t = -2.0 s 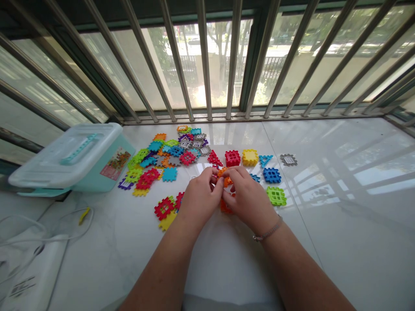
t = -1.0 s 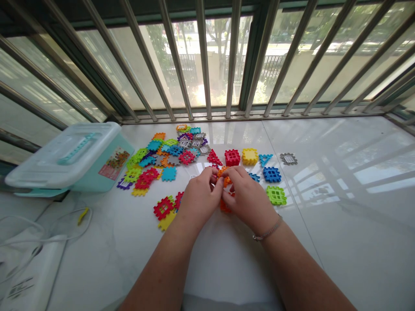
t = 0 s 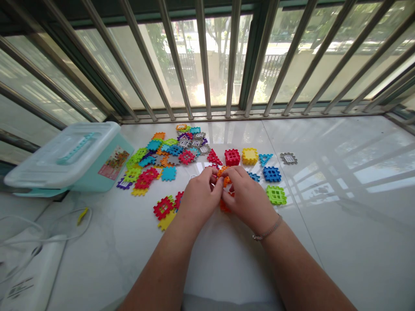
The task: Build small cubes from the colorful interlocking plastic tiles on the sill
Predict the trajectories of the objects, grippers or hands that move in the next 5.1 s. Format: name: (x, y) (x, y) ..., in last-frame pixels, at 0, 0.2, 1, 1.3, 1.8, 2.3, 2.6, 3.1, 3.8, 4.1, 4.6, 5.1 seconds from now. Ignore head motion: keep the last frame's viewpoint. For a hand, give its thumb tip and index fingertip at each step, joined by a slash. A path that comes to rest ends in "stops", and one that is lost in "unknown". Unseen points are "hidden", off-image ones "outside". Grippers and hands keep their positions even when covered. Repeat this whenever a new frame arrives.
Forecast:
solid orange square tile: (224, 175) (223, 175) (224, 176) (223, 175) (225, 172) (226, 173) (224, 169) (217, 174) (214, 173) (228, 167) (230, 171) (228, 174)
left hand: (222, 180)/(221, 178) (221, 180)/(221, 178) (222, 180)/(221, 178) (222, 179)/(221, 177) (222, 169)/(218, 169) (218, 166)/(216, 167) (216, 165)/(213, 167) (228, 177)/(219, 173) (226, 168)/(220, 169) (214, 164)/(210, 167) (215, 176)/(216, 176) (220, 180)/(222, 179)
right hand: (224, 187)/(222, 179) (225, 187)/(222, 179) (224, 187)/(221, 179) (223, 187)/(221, 179) (224, 180)/(227, 166) (224, 182)/(226, 169) (226, 179)/(227, 170) (235, 174)/(233, 164) (220, 186)/(218, 173) (231, 176)/(235, 165) (232, 177)/(235, 164) (230, 180)/(230, 168)

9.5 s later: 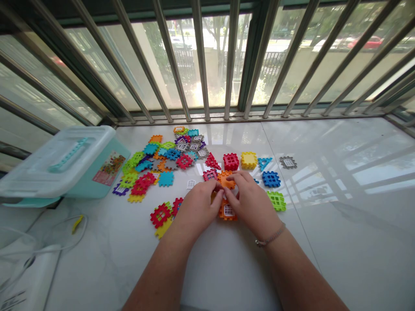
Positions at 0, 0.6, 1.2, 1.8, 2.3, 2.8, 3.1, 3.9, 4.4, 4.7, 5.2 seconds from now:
solid yellow square tile: hidden hidden (211, 198) (211, 198) (211, 198) (211, 197) (209, 194) (222, 179) (220, 173) (225, 172) (229, 168)
left hand: (221, 192)/(223, 192) (221, 192)/(224, 192) (218, 192)/(217, 188) (206, 192)/(206, 190) (201, 192)/(205, 185) (200, 194)/(203, 188) (202, 192)/(203, 185) (219, 181)/(209, 181) (219, 178)/(216, 173) (222, 179)/(222, 171) (225, 184)/(220, 166)
right hand: (228, 188)/(227, 182) (228, 188)/(227, 182) (227, 187)/(227, 180) (228, 186)/(227, 179) (230, 184)/(228, 179) (244, 174)/(243, 175) (243, 174)/(243, 174) (221, 189)/(225, 181) (222, 186)/(223, 179) (224, 184)/(227, 180) (233, 179)/(237, 180)

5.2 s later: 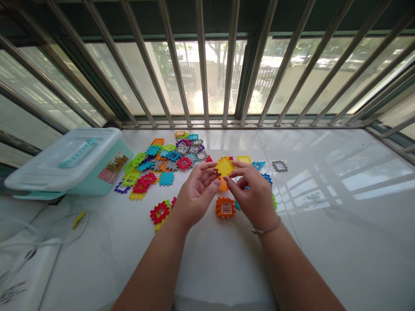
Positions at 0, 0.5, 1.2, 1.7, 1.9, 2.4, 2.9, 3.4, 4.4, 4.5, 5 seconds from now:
solid yellow square tile: (224, 167) (250, 157) (244, 159) stops
left hand: (221, 180)/(216, 166) (212, 182)/(215, 180) (213, 190)/(221, 190) (215, 190)/(221, 188) (215, 189)/(221, 184) (214, 190)/(222, 186) (214, 191)/(223, 190) (211, 192)/(220, 194) (216, 193)/(223, 191) (216, 193)/(223, 191) (214, 190)/(219, 183)
right hand: (228, 177)/(231, 179) (249, 163)/(256, 164) (244, 165)/(249, 166) (243, 165)/(248, 165) (240, 164)/(246, 164) (229, 176)/(226, 175) (229, 177)/(225, 174) (232, 175)/(228, 173) stops

